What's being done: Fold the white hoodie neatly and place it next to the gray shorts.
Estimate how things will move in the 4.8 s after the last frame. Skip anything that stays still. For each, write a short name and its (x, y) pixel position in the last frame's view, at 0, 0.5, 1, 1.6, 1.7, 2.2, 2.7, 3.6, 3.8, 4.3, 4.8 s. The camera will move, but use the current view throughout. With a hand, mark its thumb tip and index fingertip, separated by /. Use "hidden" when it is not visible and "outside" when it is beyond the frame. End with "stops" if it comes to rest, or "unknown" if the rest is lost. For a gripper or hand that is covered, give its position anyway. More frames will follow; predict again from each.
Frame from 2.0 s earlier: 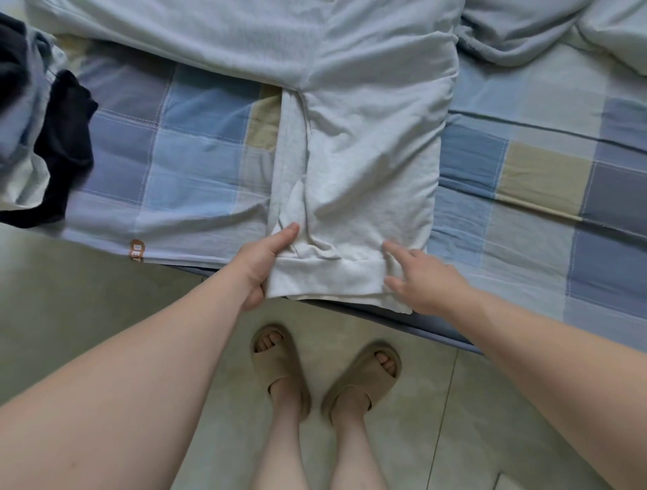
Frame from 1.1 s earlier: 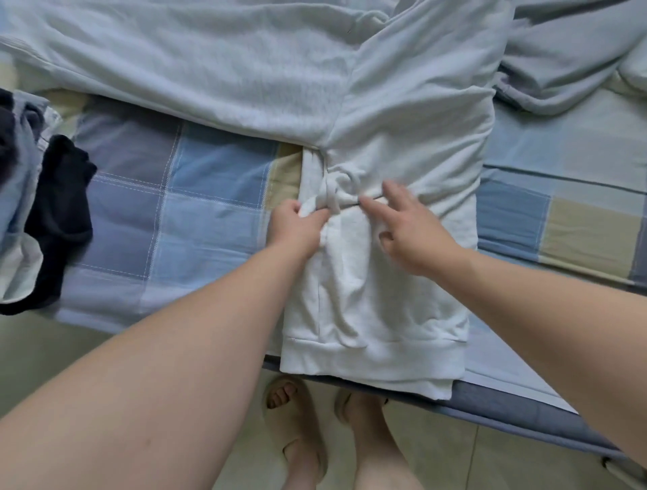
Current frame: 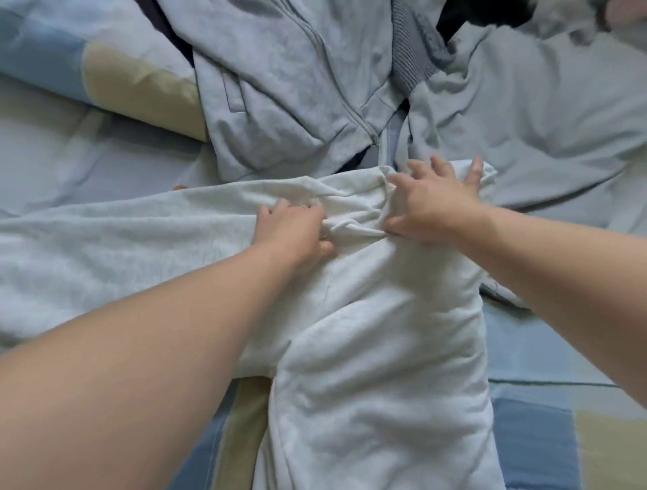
white hoodie: (364, 354) (355, 337) (351, 341) (355, 340) (362, 338) (347, 326) (361, 359) (368, 350) (368, 350) (353, 295) (370, 311)
left hand: (336, 241)/(323, 226) (268, 166)/(262, 168) (322, 217)/(318, 180) (333, 234)/(331, 200) (343, 279)/(339, 240) (329, 417)/(323, 356) outside outside/(73, 454) outside outside outside
right hand: (385, 216)/(385, 168) (382, 174)/(380, 158) (353, 196)/(369, 167) (355, 203)/(364, 166) (361, 242)/(365, 197) (366, 386)/(369, 325) outside outside (47, 441)/(62, 356) (8, 329)/(41, 277) (111, 229)/(121, 192)

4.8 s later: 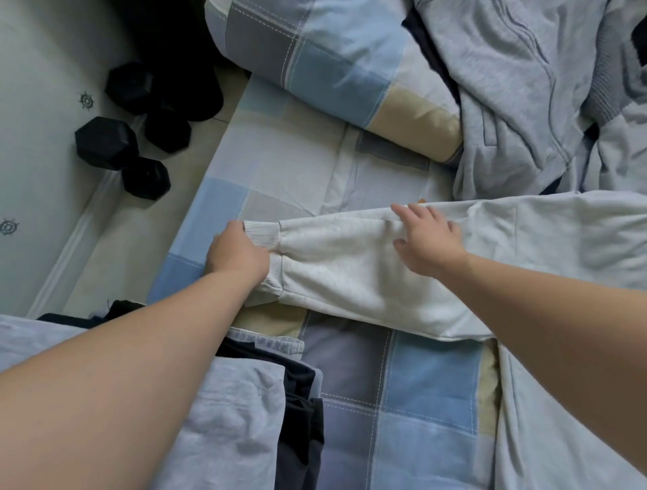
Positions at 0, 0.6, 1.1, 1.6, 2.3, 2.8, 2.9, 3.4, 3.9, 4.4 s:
white hoodie: (551, 313) (538, 296) (544, 288) (569, 371) (533, 316) (514, 363) (505, 357) (484, 372) (481, 354) (491, 315)
left hand: (257, 247)/(249, 231) (288, 245)/(247, 232) (253, 233)/(240, 237) outside outside (619, 289)/(594, 265) (633, 292)/(617, 262) (571, 312)/(564, 275) (579, 317)/(574, 281) outside/(538, 467)
right hand: (400, 237)/(395, 206) (371, 213)/(367, 212) (316, 252)/(318, 234) outside/(637, 224) outside outside outside (578, 309)/(594, 273) (598, 328)/(610, 290) outside/(620, 474)

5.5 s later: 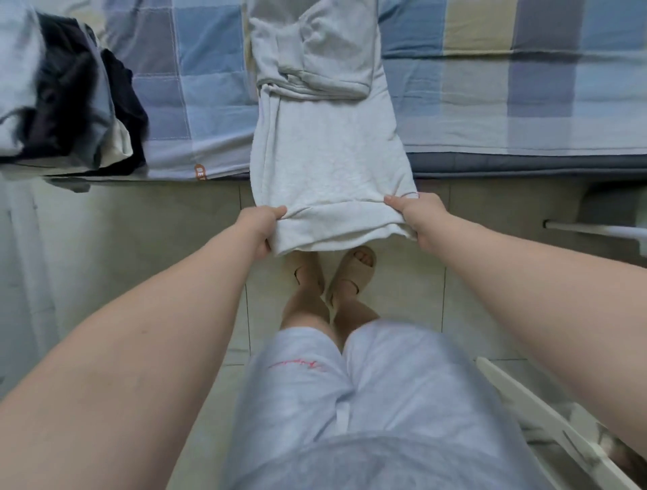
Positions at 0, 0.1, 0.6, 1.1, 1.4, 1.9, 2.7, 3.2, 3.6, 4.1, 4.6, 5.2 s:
white hoodie: (323, 106) (325, 124) (310, 58) (325, 66) (326, 89) (325, 81) outside (317, 55) (310, 51) (310, 80) (311, 91) (313, 77)
left hand: (289, 211)/(279, 216) (287, 230)/(282, 234) (247, 76)/(262, 68) outside (308, 60)/(295, 28) (282, 38)/(254, 59) outside (260, 25)/(252, 58) (279, 36)/outside (292, 55)/(284, 37) (293, 63)/(279, 34) (263, 39)/(256, 82)
right hand: (381, 199)/(392, 202) (386, 212)/(402, 216) (387, 39)/(387, 50) outside (333, 31)/outside (349, 15)/(357, 32) outside (349, 19)/(355, 34) (337, 6)/(373, 9) (311, 54)/(312, 29) (313, 60)/(319, 29) (332, 25)/(341, 50)

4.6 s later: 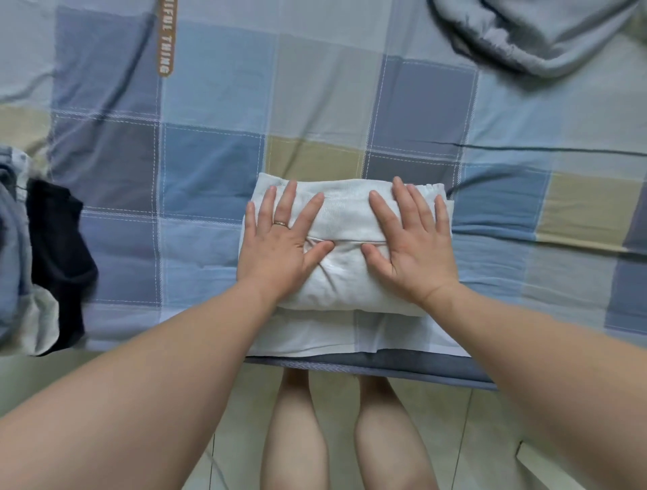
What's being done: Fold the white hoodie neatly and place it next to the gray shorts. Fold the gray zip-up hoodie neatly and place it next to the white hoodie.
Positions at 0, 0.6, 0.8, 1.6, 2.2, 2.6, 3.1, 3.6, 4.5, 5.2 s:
white hoodie: (346, 248) (353, 238) (340, 233) (130, 265) (120, 260) (140, 262) (140, 262) (140, 262) (140, 262) hidden
left hand: (331, 240)/(316, 190) (294, 223)/(270, 240) (259, 240)/(258, 256) (81, 370)/(42, 393) (127, 326)/(74, 304) (114, 256)/(48, 210) (248, 12)/outside outside unknown
right hand: (363, 243)/(376, 193) (408, 228)/(406, 232) (402, 212)/(390, 216) (104, 225)/(50, 157) (107, 274)/(52, 230) (99, 199)/(39, 117) (378, 11)/outside outside unknown

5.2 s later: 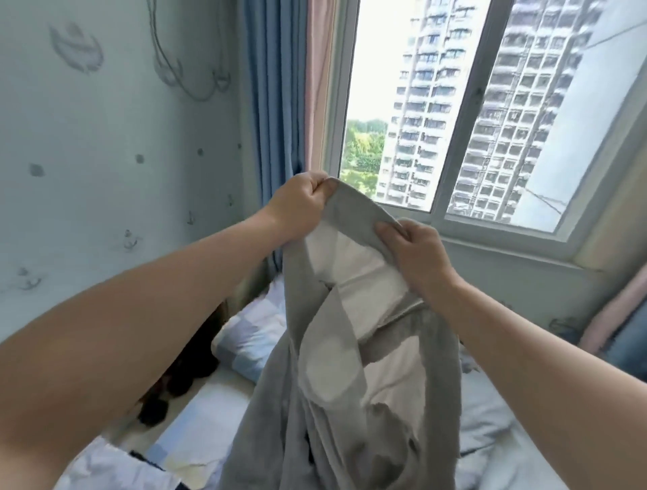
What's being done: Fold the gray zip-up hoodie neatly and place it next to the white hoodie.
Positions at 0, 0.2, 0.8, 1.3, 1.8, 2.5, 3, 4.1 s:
gray zip-up hoodie: (354, 374) (370, 343) (332, 278) (433, 291) (559, 324) outside outside outside
left hand: (335, 178)/(325, 201) (358, 129)/(346, 160) (374, 135)/(371, 148) (468, 189)/(446, 213) (486, 173)/(473, 188) (573, 213)/(571, 235) (643, 404)/(594, 392) (632, 404)/(616, 402)
right hand: (377, 225)/(385, 247) (388, 222)/(397, 224) (433, 216)/(423, 224) (491, 238)/(499, 236) (611, 296)/(605, 306) (635, 353)/(637, 351) outside/(628, 340) outside

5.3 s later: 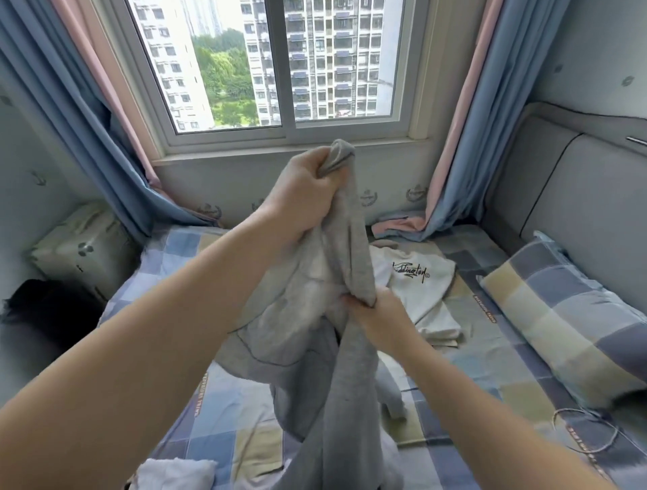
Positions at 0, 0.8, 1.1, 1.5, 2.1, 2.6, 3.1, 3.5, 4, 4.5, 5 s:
gray zip-up hoodie: (318, 333) (379, 368) (360, 357) (322, 324) (366, 366) (318, 353) (301, 320) (374, 368) (358, 381) (373, 383) (389, 356)
left hand: (341, 166)/(352, 166) (359, 309)/(343, 315) (345, 233)/(320, 252) (348, 174)/(339, 201) (363, 313)/(347, 290) (352, 250)/(320, 250) (290, 184)/(262, 201) (360, 321)/(360, 284) (329, 291)/(331, 287) (393, 346)/(372, 299) (345, 258)/(346, 273)
right hand: (340, 301)/(343, 307) (395, 229)/(382, 250) (427, 236)/(431, 243) (328, 300)/(334, 289) (380, 234)/(375, 250) (377, 285)/(392, 261) (365, 320)/(360, 314) (370, 282)/(375, 284) (401, 346)/(400, 344) (397, 265)/(387, 266) (419, 280)/(420, 282)

